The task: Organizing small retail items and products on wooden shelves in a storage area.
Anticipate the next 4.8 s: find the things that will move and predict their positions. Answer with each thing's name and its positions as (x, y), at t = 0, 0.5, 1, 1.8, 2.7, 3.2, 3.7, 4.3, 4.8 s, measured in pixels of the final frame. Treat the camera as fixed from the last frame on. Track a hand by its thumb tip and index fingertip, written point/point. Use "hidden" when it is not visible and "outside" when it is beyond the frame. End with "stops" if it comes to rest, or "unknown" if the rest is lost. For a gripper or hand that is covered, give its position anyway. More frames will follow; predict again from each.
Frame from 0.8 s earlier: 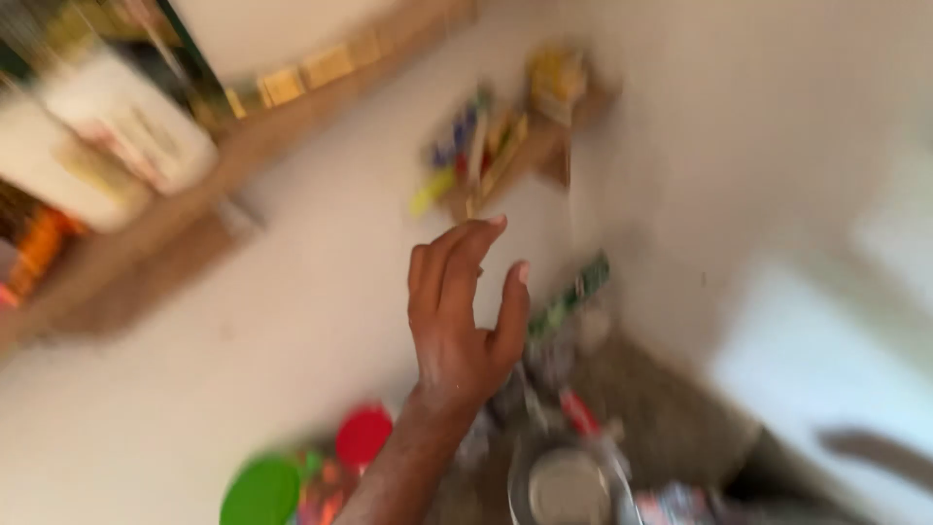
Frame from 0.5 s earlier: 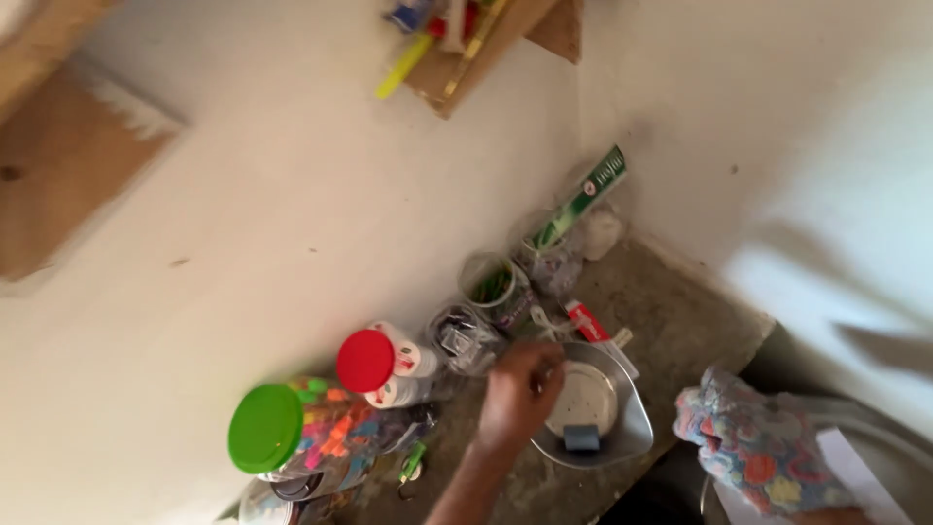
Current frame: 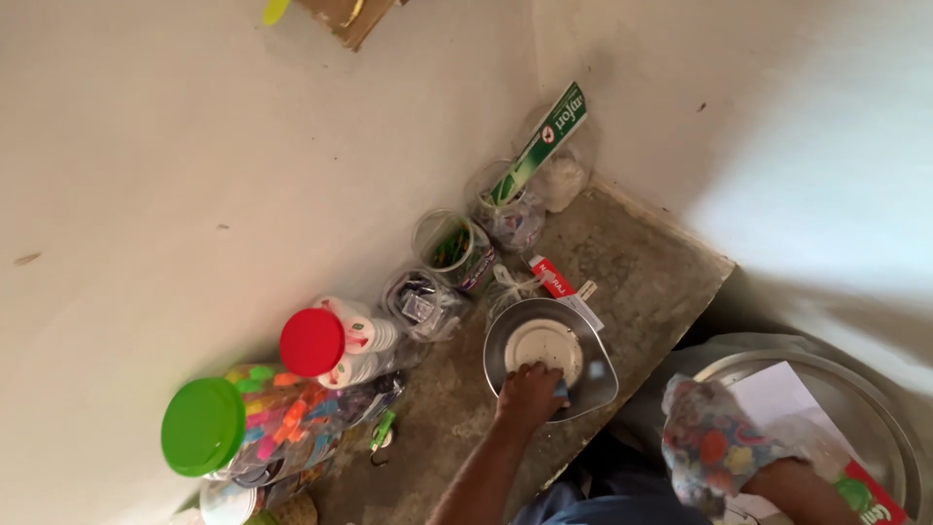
small blue box: (560, 389) (577, 358) (580, 364) (588, 383) (551, 381) (528, 369) (506, 358) (381, 430) hidden
colorful patterned cloth: (711, 440) (623, 392) (615, 333) (612, 351) (593, 369) (584, 351) (574, 334) (501, 397) (385, 420)
left hand: (561, 406)/(558, 375) (570, 355)/(573, 334) (578, 377)/(574, 348) (602, 422)/(580, 354) (559, 405)/(526, 362) unknown
right hand: (606, 487)/(596, 477) (590, 414)/(580, 408) (586, 333)/(586, 291) (600, 335)/(571, 339) (553, 429)/(556, 411) unknown

